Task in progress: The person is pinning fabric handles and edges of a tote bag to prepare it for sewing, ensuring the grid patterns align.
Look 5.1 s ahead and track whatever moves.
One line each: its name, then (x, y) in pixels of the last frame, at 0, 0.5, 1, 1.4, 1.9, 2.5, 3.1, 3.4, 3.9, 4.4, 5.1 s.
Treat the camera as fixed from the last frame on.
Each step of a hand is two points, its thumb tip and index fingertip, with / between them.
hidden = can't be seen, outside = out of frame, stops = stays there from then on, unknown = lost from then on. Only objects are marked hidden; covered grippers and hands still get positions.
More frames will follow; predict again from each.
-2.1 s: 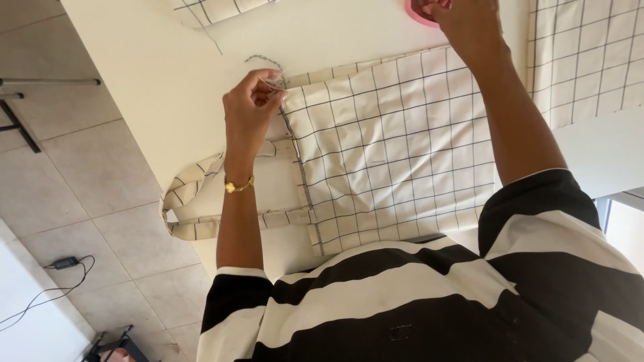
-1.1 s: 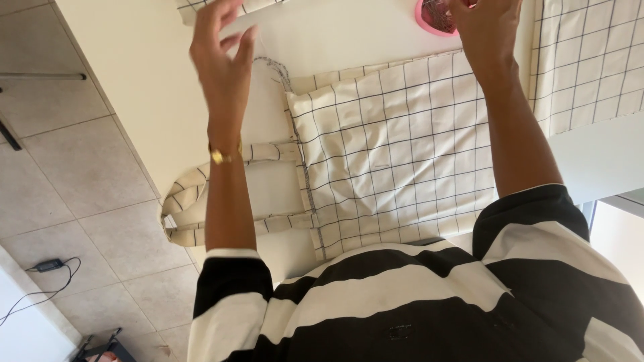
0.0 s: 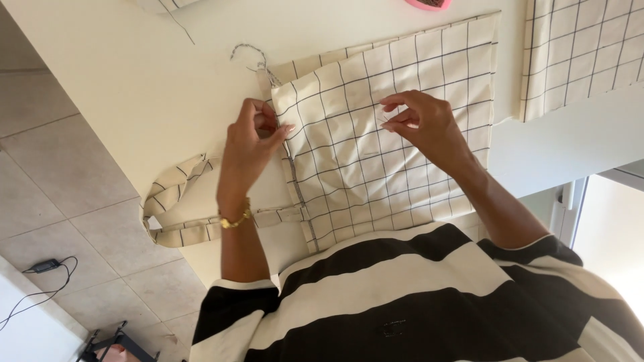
cream grid-patterned tote bag with handles: (384, 136) (383, 139) (383, 141) (381, 141) (382, 139) (385, 140) (394, 145) (395, 147) (398, 146) (397, 145) (384, 142)
metal sewing pin: (382, 118) (387, 129) (342, 139) (272, 134) (273, 133) (275, 138) (273, 108) (274, 109) (271, 112) (272, 114) hidden
left hand: (290, 131)/(274, 114) (276, 120)/(273, 114) (278, 115)/(275, 113) (274, 109)/(263, 109) (278, 96)/(256, 95) (271, 94)/(258, 88) (267, 92)/(266, 99) (269, 96)/(270, 97) (267, 92)/(268, 93) (266, 94)/(257, 85) (279, 128)/(271, 99)
right hand: (387, 126)/(381, 103) (391, 133)/(392, 126) (346, 145)/(344, 139) (287, 152)/(287, 154) (292, 147)/(292, 151) (277, 145)/(280, 144) (274, 108)/(292, 111) (275, 110)/(295, 111) (273, 113)/(279, 112) (278, 115)/(280, 116) unknown

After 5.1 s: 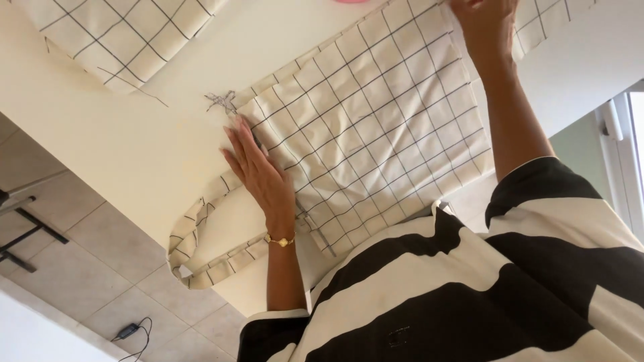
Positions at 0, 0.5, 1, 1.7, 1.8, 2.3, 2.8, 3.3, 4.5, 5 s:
metal sewing pin: hidden hidden hidden hidden hidden hidden (368, 119) (368, 117) (270, 99) (285, 102)
left hand: (259, 149)/(241, 126) (258, 148)/(234, 130) (284, 141)/(255, 122) (305, 137)/(273, 114) (310, 146)/(279, 122) (344, 176)/(317, 151) (334, 145)/(319, 115) (331, 145)/(318, 115) (253, 126)/(253, 117) (282, 105)/(260, 94)

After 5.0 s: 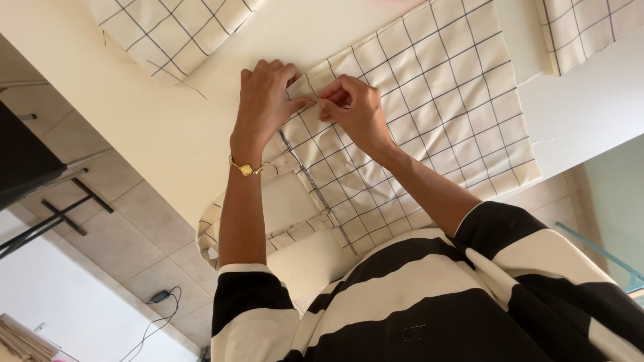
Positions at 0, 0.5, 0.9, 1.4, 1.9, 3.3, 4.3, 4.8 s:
metal sewing pin: hidden hidden hidden hidden hidden hidden outside (391, 62)
left hand: (314, 102)/(294, 90) (318, 93)/(303, 90) (314, 93)/(301, 94) (313, 90)/(300, 88) (312, 91)/(313, 73) (330, 88)/(305, 59) (354, 66)/(346, 60) (350, 63)/(341, 70)
right hand: (318, 102)/(324, 103) (327, 112)/(330, 94) (317, 106)/(330, 93) (322, 113)/(330, 98) (314, 107)/(329, 93) outside outside (396, 62)/(400, 52)

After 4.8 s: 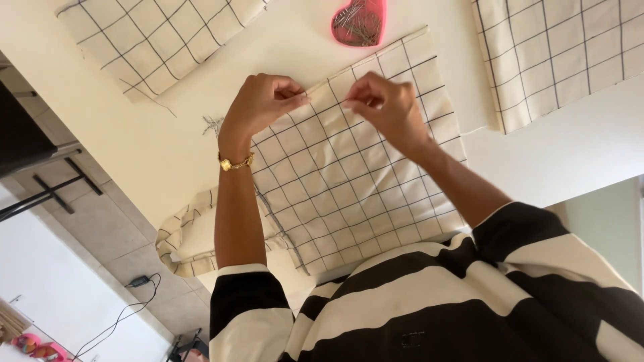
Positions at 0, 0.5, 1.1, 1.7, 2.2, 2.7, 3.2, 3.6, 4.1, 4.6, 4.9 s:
metal sewing pin: (342, 104) (365, 114) (316, 114) (313, 113) hidden hidden hidden hidden hidden hidden hidden
metal sewing pin: hidden hidden hidden hidden hidden hidden (368, 22) (375, 48) (370, 93) (368, 92) (364, 92)
left hand: (307, 98)/(300, 103) (304, 101)/(304, 95) (311, 102)/(310, 96) (310, 101)/(314, 94) (320, 111)/(320, 84) (356, 137)/(350, 100) (343, 93)/(326, 82) (351, 77)/(339, 84) (368, 73)/(353, 80) (366, 76)/(358, 81) (366, 79)/(362, 72)
right hand: (347, 104)/(350, 96) (366, 115)/(370, 116) (316, 122)/(318, 123) (316, 121)/(316, 121) (366, 51)/(371, 56) (366, 34)/(373, 32) (367, 21)/(378, 27) (380, 52)/(377, 51) (371, 103)/(383, 86) (367, 102)/(385, 95) (365, 97)/(393, 99)

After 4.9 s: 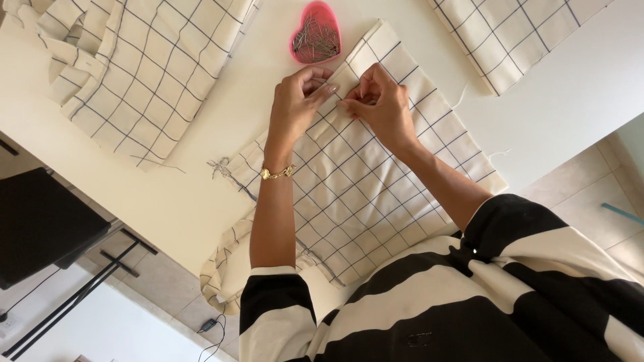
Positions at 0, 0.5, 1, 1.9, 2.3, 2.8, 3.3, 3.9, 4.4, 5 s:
cream grid-patterned tote bag with handles: (360, 159) (361, 161) (361, 161) (361, 161) (361, 161) (352, 180) (357, 179) (360, 179) (360, 178) (356, 172)
metal sewing pin: hidden hidden hidden (324, 43) (321, 36) (375, 80) (376, 79) (374, 79) (384, 75) hidden
left hand: (337, 87)/(333, 81) (354, 116)/(356, 96) (378, 135)/(370, 103) (349, 235)/(324, 219) (334, 134)/(315, 111) (359, 87)/(341, 77) (365, 68)/(359, 70) (368, 64)/(366, 57) (360, 63)/(363, 40) (363, 97)/(369, 67)
right hand: (341, 104)/(367, 98) (370, 61)/(376, 57) (324, 50)/(331, 37) (325, 43)/(336, 41) (327, 35)/(334, 36) (379, 79)/(381, 82) (381, 84)/(383, 89) (379, 82)/(383, 88) (391, 78)/(391, 85) (385, 80)/(388, 85)

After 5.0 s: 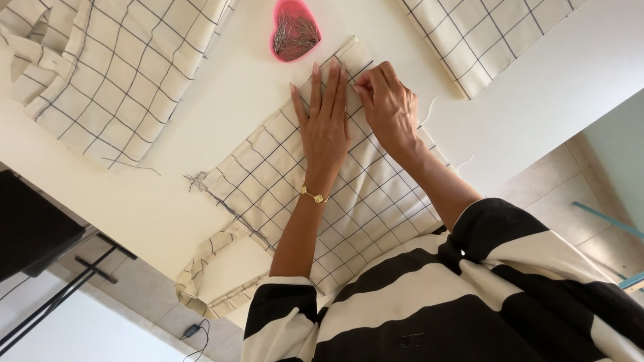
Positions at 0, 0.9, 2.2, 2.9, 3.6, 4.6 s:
left hand: (339, 99)/(343, 70) (340, 139)/(343, 108) (301, 254)/(297, 226) (305, 294)/(301, 253) outside outside
right hand: (359, 83)/(362, 88) (356, 131)/(363, 128) (331, 199)/(334, 201) (323, 271)/(321, 268) outside outside

